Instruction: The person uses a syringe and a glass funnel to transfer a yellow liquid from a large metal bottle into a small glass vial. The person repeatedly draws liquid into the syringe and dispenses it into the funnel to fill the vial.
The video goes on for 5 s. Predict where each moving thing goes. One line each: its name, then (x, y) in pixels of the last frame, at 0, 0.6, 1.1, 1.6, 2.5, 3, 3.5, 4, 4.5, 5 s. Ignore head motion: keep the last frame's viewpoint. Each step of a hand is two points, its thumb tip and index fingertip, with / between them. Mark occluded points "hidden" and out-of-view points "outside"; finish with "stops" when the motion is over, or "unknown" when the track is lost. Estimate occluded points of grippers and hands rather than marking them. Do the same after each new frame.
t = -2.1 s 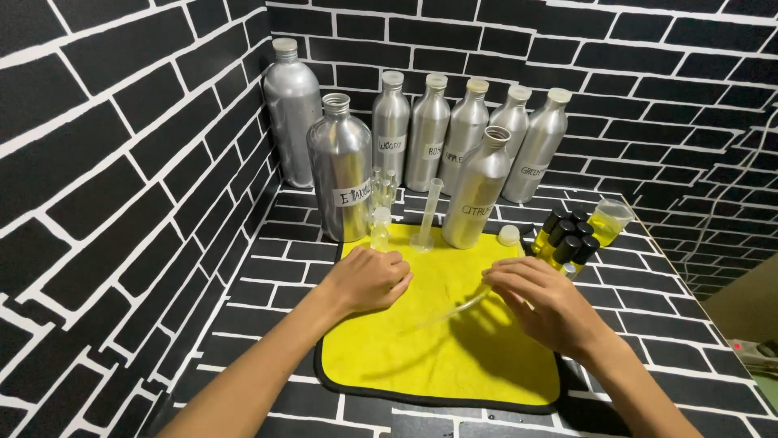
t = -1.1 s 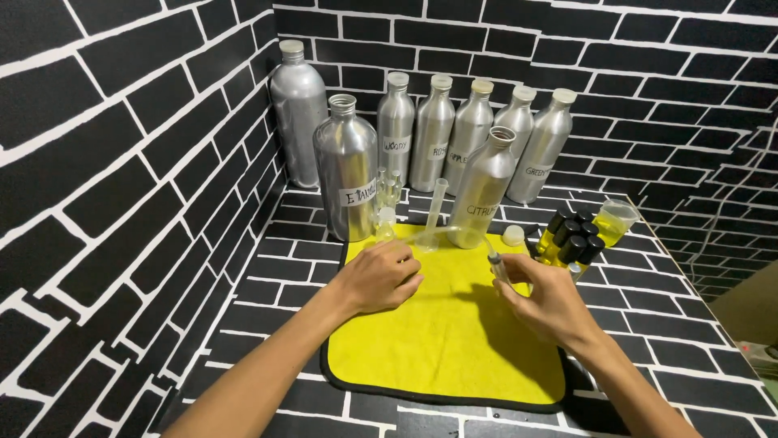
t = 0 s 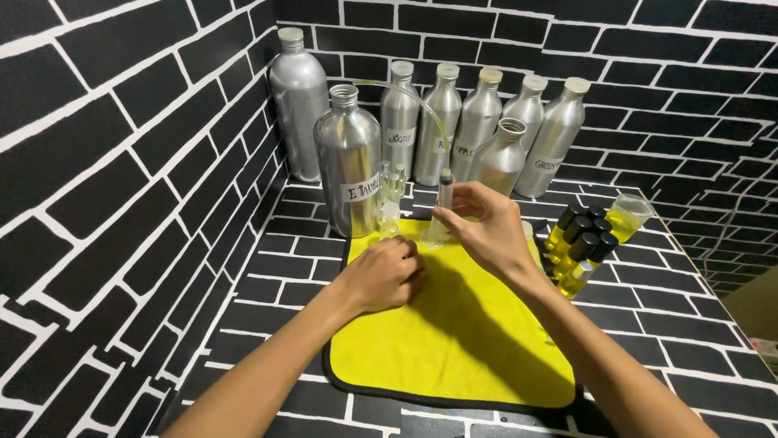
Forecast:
clear plastic syringe with tube: (445, 196) (438, 187) (441, 183) (438, 188) (463, 166) (431, 154) (417, 161) (412, 165) (406, 169) (401, 170)
left hand: (423, 276)/(416, 273) (427, 279)/(417, 271) (427, 274)/(417, 270) (426, 276)/(418, 274) (423, 276)/(417, 272) (424, 273)/(422, 270) (399, 183)/(402, 165) (411, 157)/(417, 146) (407, 175)/(413, 156) (402, 173)/(407, 158)
right hand: (435, 213)/(441, 190) (428, 205)/(436, 184) (432, 199)/(438, 174) (434, 204)/(440, 174) (465, 172)/(465, 146) (447, 177)/(445, 153) (440, 194)/(433, 157) (424, 198)/(426, 171) (412, 204)/(427, 190) (408, 207)/(416, 200)

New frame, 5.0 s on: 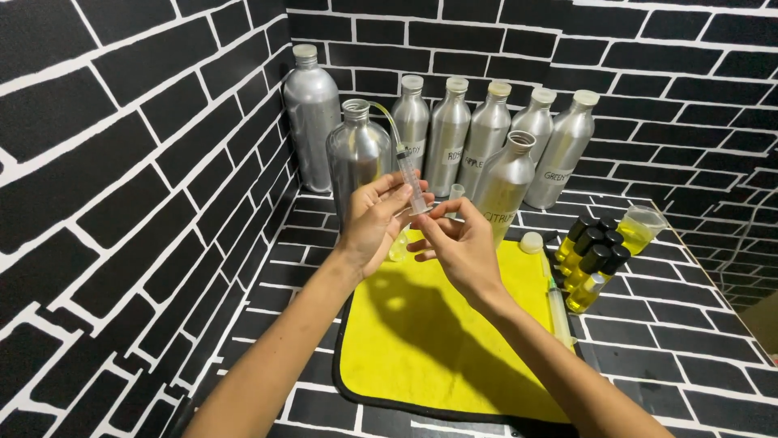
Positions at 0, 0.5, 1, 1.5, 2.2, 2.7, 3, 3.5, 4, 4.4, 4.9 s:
right hand: (417, 219)/(425, 212) (419, 220)/(425, 216) (419, 225)/(424, 222) (417, 229)/(423, 226) (418, 235)/(422, 231) (418, 235)/(423, 233) (417, 236)/(424, 234) (416, 238)/(423, 237) (414, 241)/(421, 239) (414, 242)/(421, 240) (407, 248)/(427, 230)

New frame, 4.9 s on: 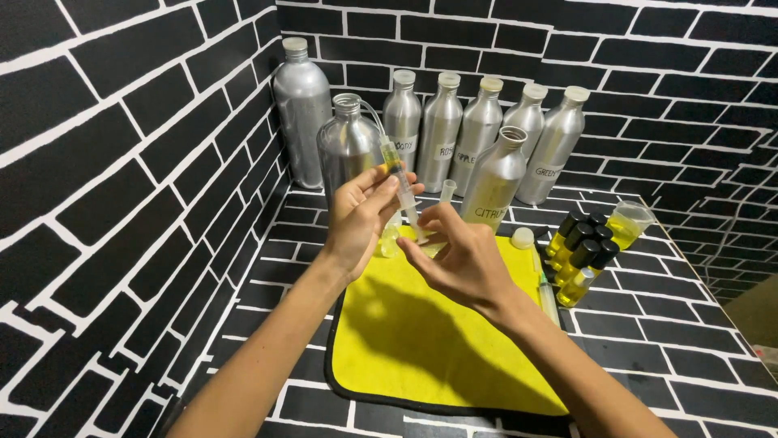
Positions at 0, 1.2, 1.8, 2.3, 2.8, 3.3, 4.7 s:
clear plastic syringe with tube: (400, 179) (487, 210) (514, 233) (518, 237) (535, 234) (544, 231) (546, 230)
small clear graduated cylinder: (446, 195) (446, 195) (446, 195) (450, 214) (415, 212) (402, 214) (409, 216)
left hand: (397, 179)/(405, 164) (435, 253)/(437, 242) (432, 256)/(430, 254) (453, 237)/(442, 222) (398, 235)/(400, 227) (392, 237)/(395, 239) (389, 240)/(399, 242)
right hand: (400, 244)/(420, 227) (488, 244)/(493, 218) (518, 258)/(515, 245) (522, 261)/(516, 242) (542, 260)/(533, 239) (549, 259)/(542, 236) (553, 260)/(545, 233)

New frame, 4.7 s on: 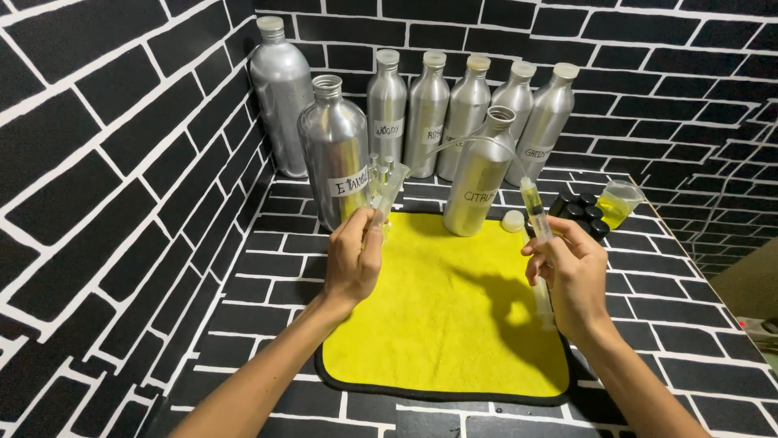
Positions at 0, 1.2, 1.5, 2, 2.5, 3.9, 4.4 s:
clear plastic syringe with tube: (536, 212) (537, 212) (538, 213) (533, 214) (532, 215) (501, 222) (499, 223)
small clear graduated cylinder: (385, 201) (387, 205) (388, 204) (386, 203) (388, 202) (413, 230) (425, 225)
left hand: (376, 227)/(387, 229) (377, 232)/(389, 231) (380, 234)/(390, 234) (379, 233)/(389, 232) (383, 229)/(391, 230) (417, 256)/(421, 236) (429, 242)/(427, 217)
right hand: (543, 242)/(534, 215) (544, 242)/(535, 214) (544, 241)/(535, 214) (540, 242)/(532, 215) (541, 244)/(531, 215) (524, 265)/(514, 237) (524, 262)/(516, 243)

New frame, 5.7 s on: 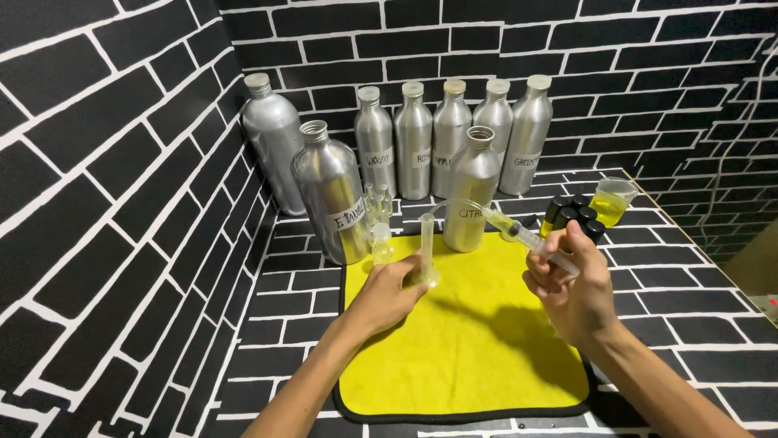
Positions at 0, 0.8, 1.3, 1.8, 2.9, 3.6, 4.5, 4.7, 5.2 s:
right hand: (576, 223)/(550, 247) (576, 219)/(553, 242) (579, 216)/(554, 241) (580, 218)/(557, 244) (581, 218)/(561, 248) (580, 222)/(560, 249) (580, 220)/(565, 248) stops

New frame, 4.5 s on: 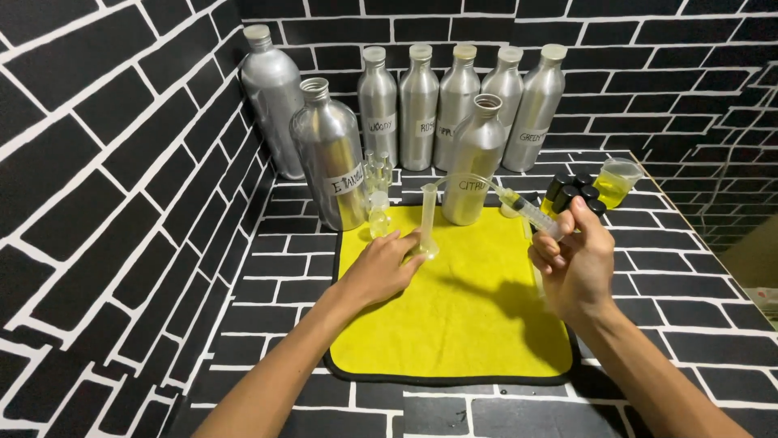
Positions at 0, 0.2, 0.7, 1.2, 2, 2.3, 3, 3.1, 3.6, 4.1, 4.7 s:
clear plastic syringe with tube: (530, 212) (531, 214) (532, 215) (532, 217) (535, 222) (536, 224) (534, 225) (533, 225) (534, 228) (535, 227) (532, 210)
right hand: (583, 198)/(565, 226) (581, 198)/(568, 228) (582, 198)/(570, 229) (582, 199)/(570, 229) (581, 200)/(575, 235) (579, 201)/(577, 237) (571, 205)/(576, 238) (573, 205)/(575, 240) (570, 208)/(575, 240) (571, 210)/(581, 245) (576, 210)/(572, 222)

